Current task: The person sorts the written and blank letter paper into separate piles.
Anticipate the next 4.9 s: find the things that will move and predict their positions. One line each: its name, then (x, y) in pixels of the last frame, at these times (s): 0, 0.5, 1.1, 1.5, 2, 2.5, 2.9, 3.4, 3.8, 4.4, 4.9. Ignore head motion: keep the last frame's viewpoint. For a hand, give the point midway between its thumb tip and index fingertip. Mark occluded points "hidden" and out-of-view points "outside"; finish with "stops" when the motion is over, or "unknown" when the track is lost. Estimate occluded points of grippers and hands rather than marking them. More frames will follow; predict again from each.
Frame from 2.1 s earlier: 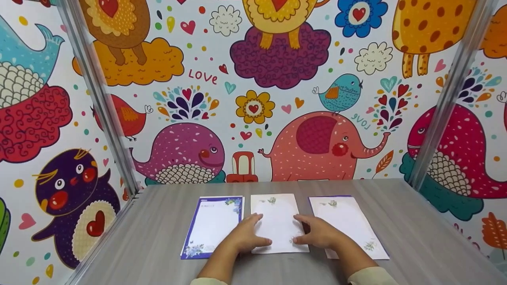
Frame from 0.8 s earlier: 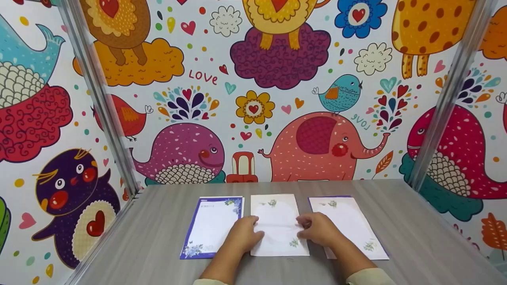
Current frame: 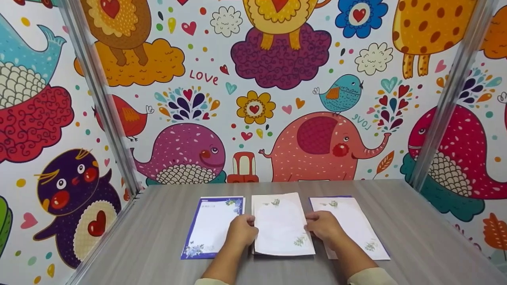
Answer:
blank pale floral letter sheet: (281, 223) (299, 217) (346, 227) stops
left hand: (255, 228) (272, 221) (319, 228) (323, 231) (326, 230) (298, 216) (265, 209) (262, 218) (267, 230) (266, 232) (261, 231)
right hand: (305, 225) (325, 220) (372, 226) (375, 226) (370, 220) (327, 212) (299, 208) (289, 217) (290, 232) stops

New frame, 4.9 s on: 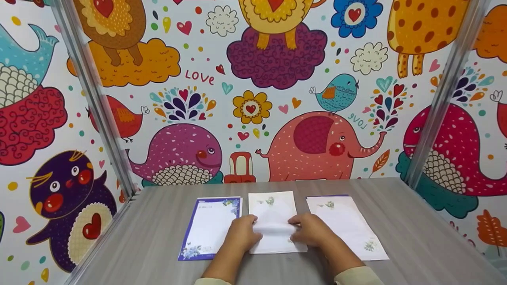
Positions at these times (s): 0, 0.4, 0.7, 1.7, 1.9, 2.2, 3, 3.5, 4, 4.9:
blank pale floral letter sheet: (275, 222) (275, 223) (277, 223) (301, 213) (317, 213) (342, 216) (351, 229) stops
left hand: (259, 231) (253, 223) (248, 221) (274, 215) (291, 217) (315, 220) (325, 228) (314, 221) (280, 212) (262, 224)
right hand: (289, 235) (293, 225) (300, 219) (325, 211) (342, 209) (367, 211) (375, 220) (361, 212) (323, 208) (290, 229)

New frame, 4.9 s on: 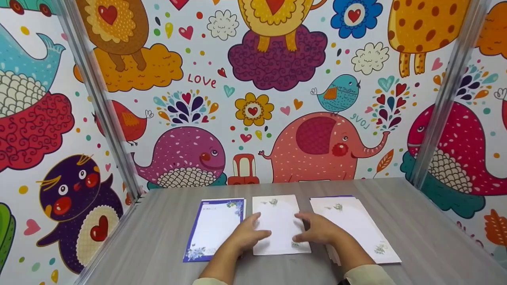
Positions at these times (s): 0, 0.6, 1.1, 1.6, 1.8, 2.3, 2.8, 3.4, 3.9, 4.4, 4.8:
blank pale floral letter sheet: (279, 224) (276, 224) (276, 222) (277, 223) (277, 223) (280, 225) (279, 222) (293, 216) (331, 214) (350, 221) (350, 226)
left hand: (265, 226) (267, 235) (266, 236) (265, 235) (265, 234) (257, 224) (254, 225) (266, 222) (305, 231) (325, 235) (326, 240)
right hand: (293, 230) (295, 238) (294, 238) (296, 237) (295, 236) (303, 221) (304, 219) (319, 217) (357, 218) (376, 221) (381, 223)

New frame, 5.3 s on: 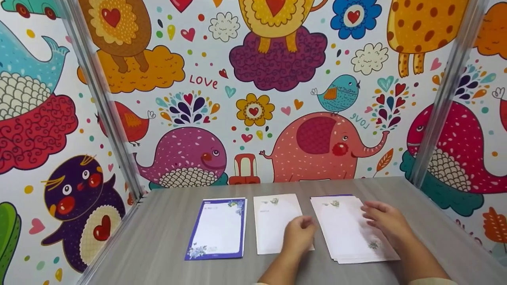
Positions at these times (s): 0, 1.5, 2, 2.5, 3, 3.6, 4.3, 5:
written pale floral letter sheet: (280, 222) (280, 222) (281, 222) (282, 223) (281, 220) (273, 213) (233, 218) hidden
left hand: (314, 225) (269, 230) (268, 233) (263, 228) (256, 228) (247, 219) (207, 224) unknown
right hand: (363, 207) (296, 232) (297, 236) (298, 231) (306, 222) (297, 217) (258, 222) unknown

